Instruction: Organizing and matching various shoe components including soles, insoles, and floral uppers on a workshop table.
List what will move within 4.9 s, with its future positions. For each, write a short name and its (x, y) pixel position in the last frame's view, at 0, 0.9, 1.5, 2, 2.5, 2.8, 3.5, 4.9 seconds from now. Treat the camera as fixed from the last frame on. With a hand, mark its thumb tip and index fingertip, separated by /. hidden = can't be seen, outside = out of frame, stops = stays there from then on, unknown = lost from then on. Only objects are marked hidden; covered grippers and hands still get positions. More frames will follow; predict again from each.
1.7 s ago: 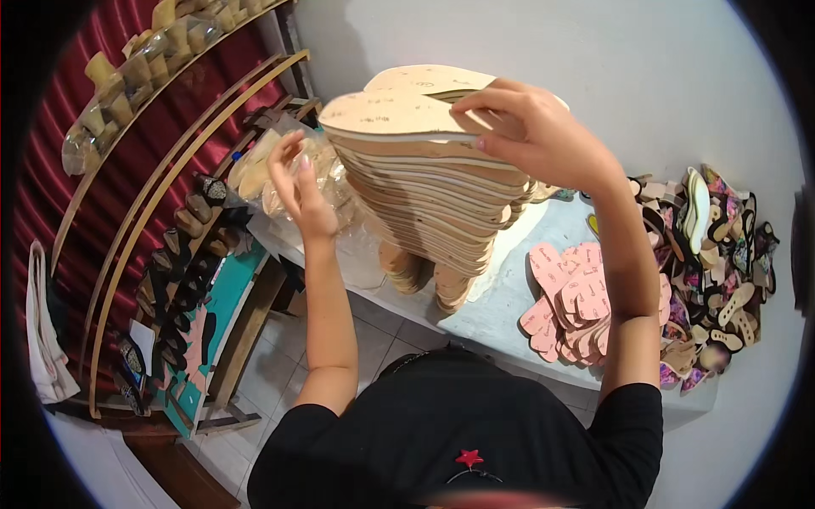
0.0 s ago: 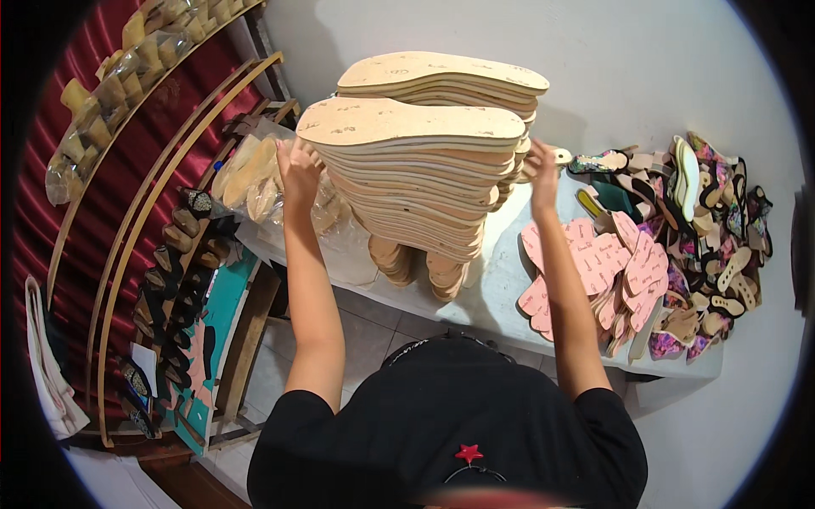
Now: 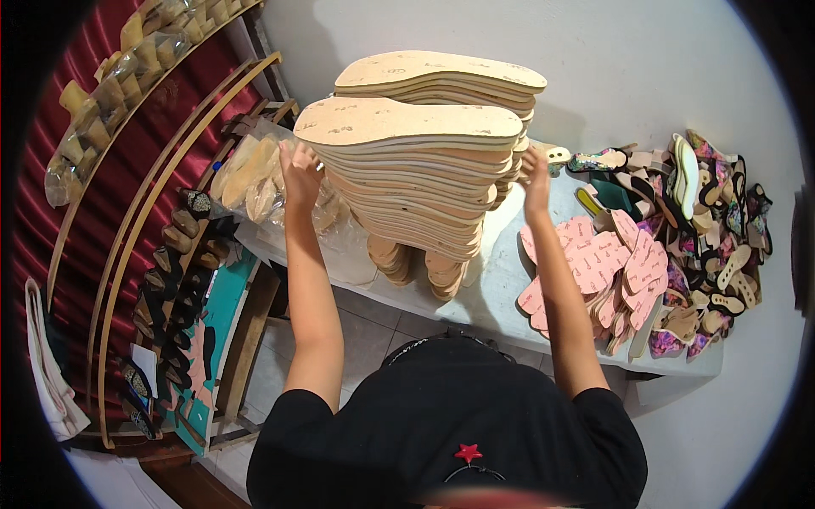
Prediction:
tan wedge sole with holes and floral sides: (553, 154) (553, 154) (553, 154) (553, 154) (553, 154) (553, 159) (560, 144) (739, 297)
floral wedge sole with black trim: (597, 160) (597, 160) (597, 160) (597, 160) (597, 160) (597, 160) (603, 147) (718, 350)
left hand: (278, 141)/(315, 123) (502, 312)/(503, 293) (602, 242)/(596, 228) (595, 256)/(584, 239) (545, 201)/(534, 179) (528, 180)/(519, 158) (535, 171)/(529, 154) (723, 303)/(715, 302)
right hand: (546, 155)/(527, 144) (588, 274)/(592, 268) (658, 291)/(660, 287) (638, 234)/(639, 227) (614, 250)/(616, 229) (595, 190)/(599, 170) (603, 156)/(606, 144) (727, 350)/(722, 349)

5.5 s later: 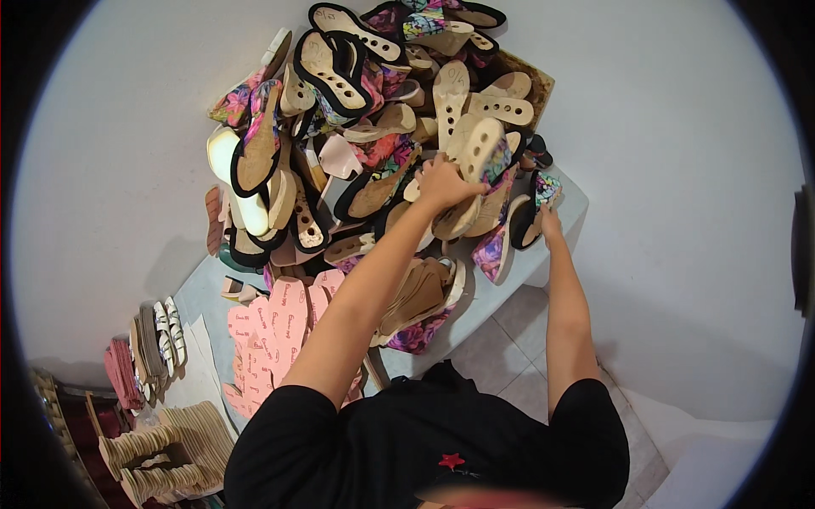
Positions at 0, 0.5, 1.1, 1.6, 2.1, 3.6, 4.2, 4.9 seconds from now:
tan wedge sole with holes and floral sides: (479, 165) (508, 195) (494, 187) (487, 199) (477, 207) (489, 229) stops
floral wedge sole with black trim: (536, 207) (550, 203) (536, 195) (537, 184) (527, 199) stops
white sole with tan backing: (237, 178) (237, 178) (237, 178) (237, 178) (237, 178) (190, 190) (248, 321) (194, 397)
white sole with tan backing: hidden hidden hidden hidden hidden (193, 186) (229, 318) (232, 360)
left hand: (488, 194)/(462, 177) (494, 217)/(477, 174) (475, 214)/(460, 186) (469, 219)/(463, 183) (450, 219)/(449, 206) (226, 229)/(204, 225) (259, 377)/(222, 366) (215, 435)/(216, 417)
right hand: (545, 204)/(554, 205) (531, 205)/(552, 201) (526, 213)/(544, 202) (532, 207)/(545, 202) (506, 214)/(516, 207) (391, 279)/(414, 251) (243, 352)/(231, 327) (247, 390)/(258, 361)

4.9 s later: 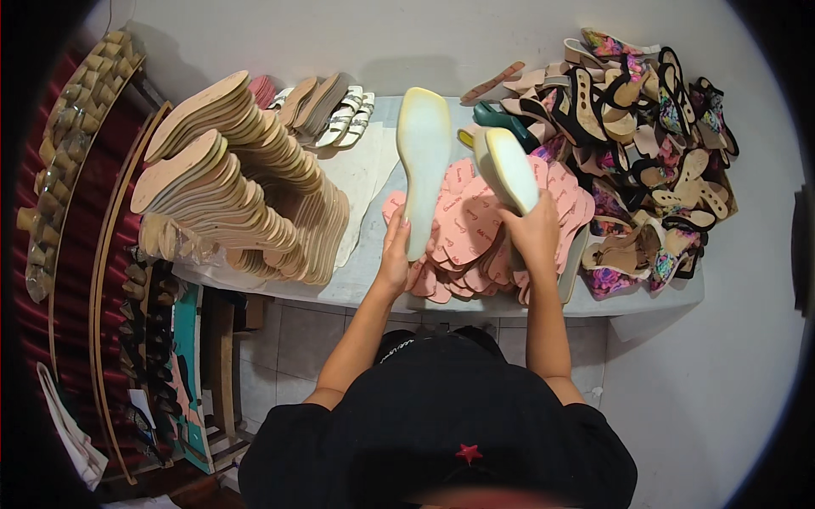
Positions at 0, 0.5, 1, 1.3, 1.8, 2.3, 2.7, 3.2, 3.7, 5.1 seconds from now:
white sole with tan backing: (423, 165) (412, 201) (361, 203) (356, 225) (357, 212) (334, 199) (151, 172) (174, 167) (174, 166) (180, 167)
white sole with tan backing: (512, 174) (528, 174) (427, 188) (441, 197) (388, 197) (369, 186) (164, 143) (186, 146) stops
pale grey-green sole: (488, 159) (514, 211) (514, 211) (514, 211) (514, 211) (514, 211) (514, 211) (514, 211) hidden hidden
left hand: (406, 217)/(417, 204) (392, 265)/(412, 232) (379, 258)/(381, 238) (398, 262)/(369, 248) (356, 272)/(372, 230) (323, 282)/(339, 237) (151, 225)/(132, 209) (132, 203)/(144, 175) (138, 195)/(146, 174) (132, 198)/(147, 169)
right hand: (500, 208)/(530, 197) (514, 186)/(513, 182) (432, 202)/(417, 194) (440, 207)/(436, 187) (367, 263)/(403, 200) (314, 264)/(349, 190) (183, 185)/(167, 123) (189, 174)/(182, 141) (187, 178)/(170, 133) (196, 168)/(179, 114)

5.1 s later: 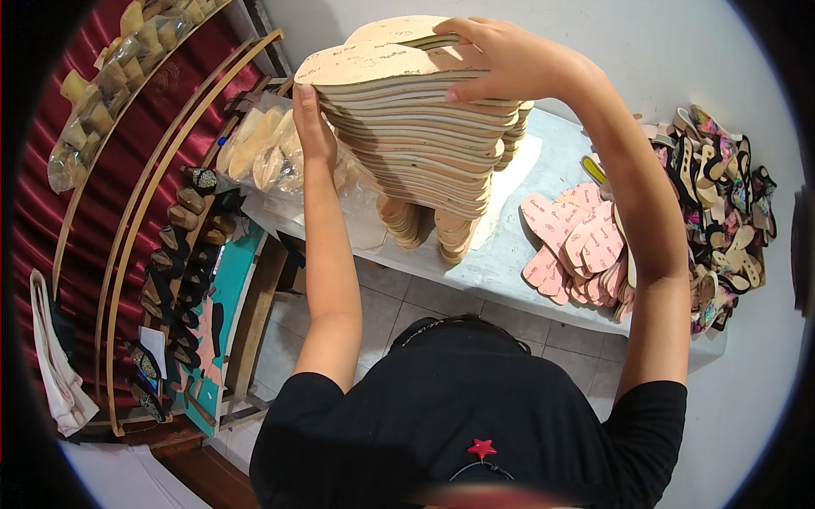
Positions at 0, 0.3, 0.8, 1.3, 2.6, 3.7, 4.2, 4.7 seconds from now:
white sole with tan backing: (401, 79) (402, 77) (400, 75) (398, 76) (446, 73) hidden hidden hidden
white sole with tan backing: (397, 64) (398, 61) (396, 61) (394, 62) (433, 53) stops
pale grey-green sole: hidden hidden hidden hidden (633, 233) (614, 242) (616, 252) (616, 252)
left hand: (299, 85)/(312, 67) (304, 88)/(319, 66) (317, 94)/(329, 74) (317, 91)/(323, 71) (503, 239)/(499, 217) (617, 255)/(607, 225) (634, 222)/(622, 198) (625, 192)/(618, 189)
right hand: (453, 89)/(443, 24) (459, 94)/(446, 34) (452, 93)/(454, 51) (437, 87)/(451, 39) (633, 266)/(643, 257) (631, 266)/(644, 249) (665, 223)/(678, 213) (661, 191)/(669, 177)

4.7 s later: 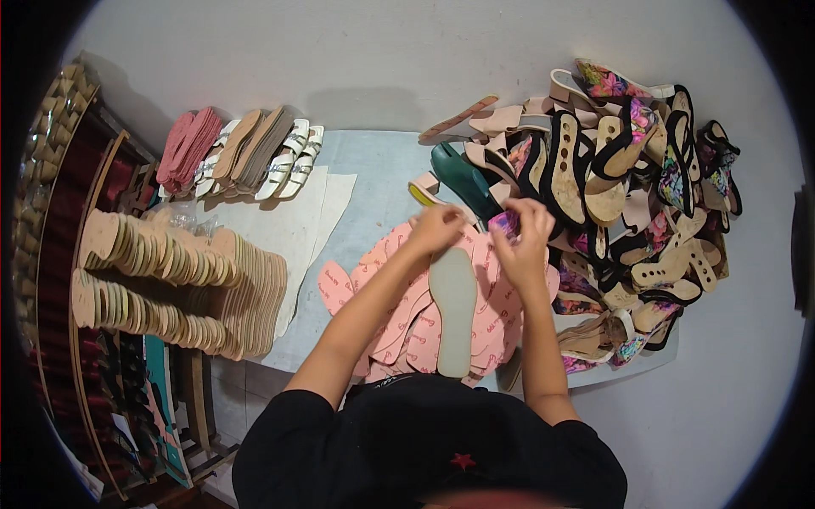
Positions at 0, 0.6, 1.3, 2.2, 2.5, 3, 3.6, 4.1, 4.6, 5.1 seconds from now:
pink printed insole: (458, 120) (458, 113) (452, 267) (464, 306) (455, 303) stops
green shoe last: (465, 181) (465, 181) (465, 181) (465, 181) (452, 169) (446, 172) (448, 178) (429, 112) (619, 223) (593, 291)
pink heeled sandal with yellow insole: (428, 193) (428, 193) (428, 193) (428, 193) (434, 201) (434, 205) (406, 207) (394, 197) (399, 197) (393, 187)
left hand: (466, 222)/(463, 216) (441, 144)/(438, 133) (402, 253)/(403, 244) (458, 285)/(455, 256) (429, 215)/(438, 202) (425, 210)/(430, 197) (382, 213)/(380, 199) (368, 210)/(362, 202) (369, 214)/(366, 202) (373, 206)/(367, 200)
right hand: (498, 230)/(511, 204) (459, 272)/(470, 249) (516, 255)/(520, 246) (475, 247)/(494, 224) (457, 183)/(472, 175) (465, 184)/(470, 176) (457, 198)/(468, 178) (431, 153)/(460, 115) (601, 234)/(645, 234) (594, 282)/(619, 289)

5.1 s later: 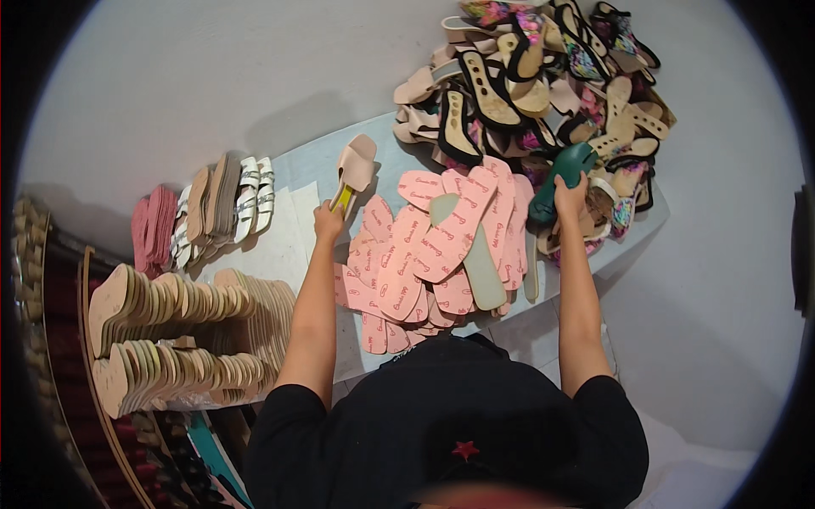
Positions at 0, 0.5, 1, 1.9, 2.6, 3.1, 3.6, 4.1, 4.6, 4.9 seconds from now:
pink heeled sandal with yellow insole: (352, 174) (327, 178) (319, 186) (301, 188) (283, 204) (283, 204) (302, 199) (300, 197) (265, 168) (264, 159)
pink heeled sandal with black sole: (415, 126) (415, 126) (400, 128) (357, 160) (327, 194) (338, 199) (329, 207) (326, 210) (288, 190) (285, 190)
left hand: (340, 203)/(333, 202) (325, 202)/(334, 207) (331, 216)/(325, 219) (342, 235)/(311, 210) (300, 212)/(287, 200) (295, 212)/(305, 212) (353, 243)/(319, 227) (350, 234)/(330, 228) (311, 214)/(298, 211) (301, 209)/(294, 207)
right hand: (559, 173)/(584, 170) (546, 176)/(581, 172) (384, 157)/(389, 133) (344, 106)/(350, 100) (325, 194)/(312, 184) (309, 176)/(329, 185) (318, 189)/(336, 183) (319, 187)/(340, 175) (283, 190)/(306, 171) (288, 195)/(307, 192)

